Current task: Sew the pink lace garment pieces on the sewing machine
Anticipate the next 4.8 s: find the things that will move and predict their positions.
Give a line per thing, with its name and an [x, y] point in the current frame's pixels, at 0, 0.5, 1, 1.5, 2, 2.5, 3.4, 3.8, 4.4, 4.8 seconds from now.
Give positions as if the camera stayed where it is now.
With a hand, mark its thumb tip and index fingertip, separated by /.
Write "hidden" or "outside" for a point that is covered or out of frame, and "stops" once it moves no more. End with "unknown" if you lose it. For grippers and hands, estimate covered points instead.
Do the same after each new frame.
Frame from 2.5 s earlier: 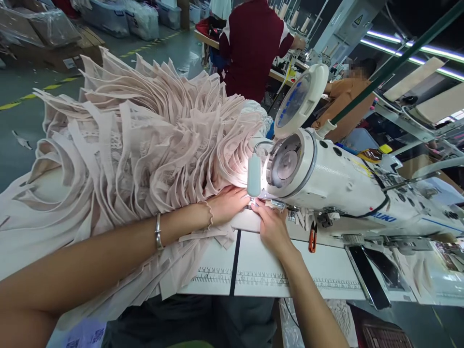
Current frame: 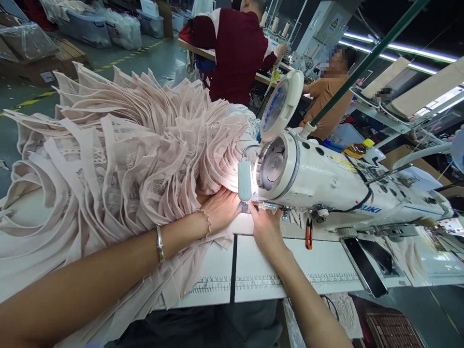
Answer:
pink lace garment piece: hidden hidden hidden [240, 222] [240, 222] [239, 217] [233, 207] [231, 209] [232, 208] [224, 204]
left hand: [238, 207]/[244, 196] [237, 196]/[237, 200] [231, 211]/[229, 217] [221, 225]/[234, 218] [231, 210]/[230, 212] [241, 231]/[247, 223] [233, 218]/[242, 210] [237, 231]/[249, 222] [240, 223]/[245, 219] [246, 225]/[250, 220]
right hand: [261, 218]/[248, 203] [259, 214]/[247, 202] [239, 229]/[233, 225] [260, 221]/[255, 216] [281, 212]/[277, 215] [263, 224]/[257, 217] [253, 214]/[251, 214] [255, 217]/[252, 218] [250, 225]/[245, 214] [259, 218]/[246, 208]

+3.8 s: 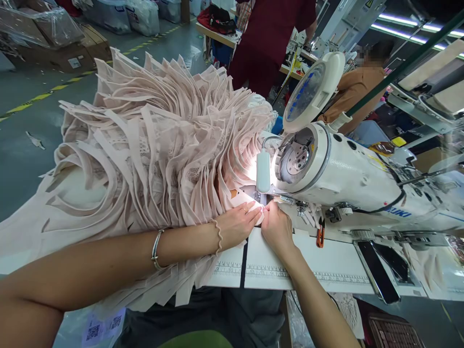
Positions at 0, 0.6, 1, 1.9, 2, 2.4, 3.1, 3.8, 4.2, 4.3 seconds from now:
pink lace garment piece: [244, 200] [244, 199] [236, 195] [239, 192] [240, 192] [240, 190] [243, 183] [244, 187] stops
left hand: [249, 222]/[261, 214] [253, 214]/[257, 211] [258, 217]/[262, 212] [257, 211]/[261, 208] [257, 211]/[261, 207] [257, 210]/[260, 206] [252, 203]/[250, 205] [251, 209]/[254, 211] stops
right hand: [267, 210]/[264, 211] [262, 217]/[258, 207] [271, 211]/[258, 201] [273, 212]/[259, 198] [272, 211]/[259, 197] [272, 211]/[258, 196] [272, 212]/[257, 204] [262, 212]/[260, 215] stops

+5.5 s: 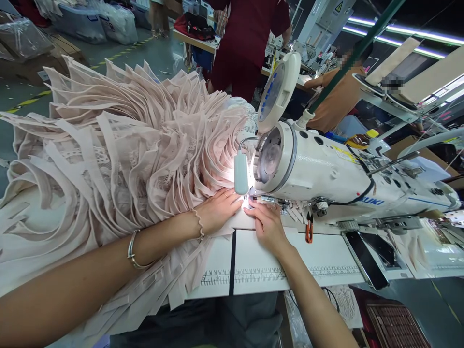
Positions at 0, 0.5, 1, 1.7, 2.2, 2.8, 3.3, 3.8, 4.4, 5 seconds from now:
pink lace garment piece: hidden hidden hidden hidden hidden hidden hidden hidden [228, 206] [237, 216]
right hand: [259, 217]/[244, 211] [259, 214]/[244, 203] [259, 210]/[249, 198] [263, 210]/[249, 201] [262, 212]/[247, 200] [260, 213]/[246, 198] [260, 212]/[245, 198] [247, 210]/[241, 202] [250, 221]/[248, 218] [266, 220]/[268, 226]

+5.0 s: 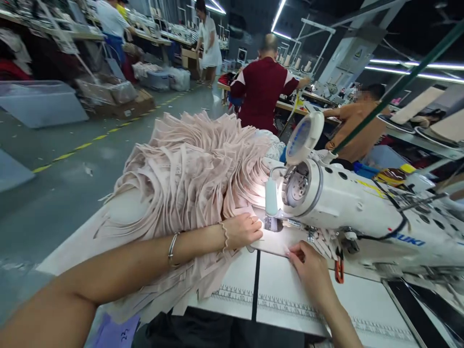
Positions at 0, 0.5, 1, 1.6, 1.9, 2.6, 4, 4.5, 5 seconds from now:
pink lace garment piece: [261, 237] [258, 228] [257, 224] [250, 221] [251, 221] [246, 216] [246, 212] [251, 207] [253, 206]
left hand: [257, 232]/[254, 233] [267, 251]/[271, 244] [255, 233]/[264, 227] [263, 246]/[272, 237] [265, 246]/[272, 237] [269, 244]/[273, 237] [268, 235]/[271, 230] [260, 227]/[261, 230] [260, 229]/[264, 227]
right hand: [290, 245]/[292, 252] [291, 242]/[282, 242] [276, 234]/[274, 234] [277, 235]/[273, 237] [274, 245]/[272, 234] [282, 238]/[268, 224] [285, 238]/[270, 221] [284, 236]/[269, 227] [285, 237]/[271, 226]

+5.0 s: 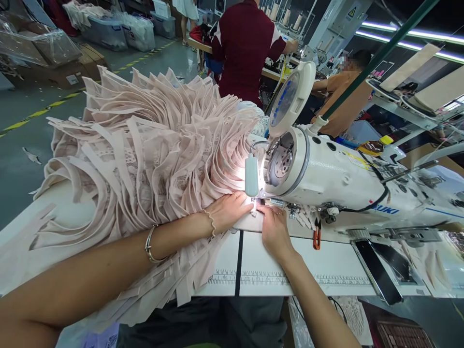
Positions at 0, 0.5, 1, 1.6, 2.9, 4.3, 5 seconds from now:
left hand: [243, 210]/[248, 208] [246, 215]/[245, 218] [248, 213]/[245, 217] [249, 212]/[244, 217] [242, 208]/[248, 209] [249, 207]/[249, 197] [248, 206]/[252, 196]
right hand: [269, 216]/[255, 206] [256, 216]/[253, 219] [261, 216]/[255, 218] [263, 222]/[252, 217] [266, 219]/[251, 212] [267, 212]/[256, 208] [269, 214]/[255, 201]

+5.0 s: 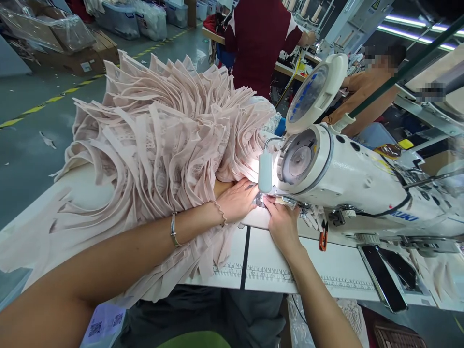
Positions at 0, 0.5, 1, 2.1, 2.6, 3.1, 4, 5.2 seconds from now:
pink lace garment piece: hidden hidden hidden [218, 198] [247, 207] [259, 212] [251, 214] [246, 204]
left hand: [256, 203]/[260, 192] [257, 202]/[259, 194] [257, 201]/[258, 194] [217, 226]/[216, 231] [234, 225]/[236, 229] [241, 209]/[241, 216] [241, 207]/[238, 209] [246, 202]/[245, 208]
right hand: [276, 212]/[262, 198] [276, 214]/[262, 196] [274, 213]/[262, 196] [231, 226]/[228, 203] [258, 223]/[265, 217] [308, 219]/[303, 217] [277, 215]/[271, 221] [255, 217]/[250, 216]

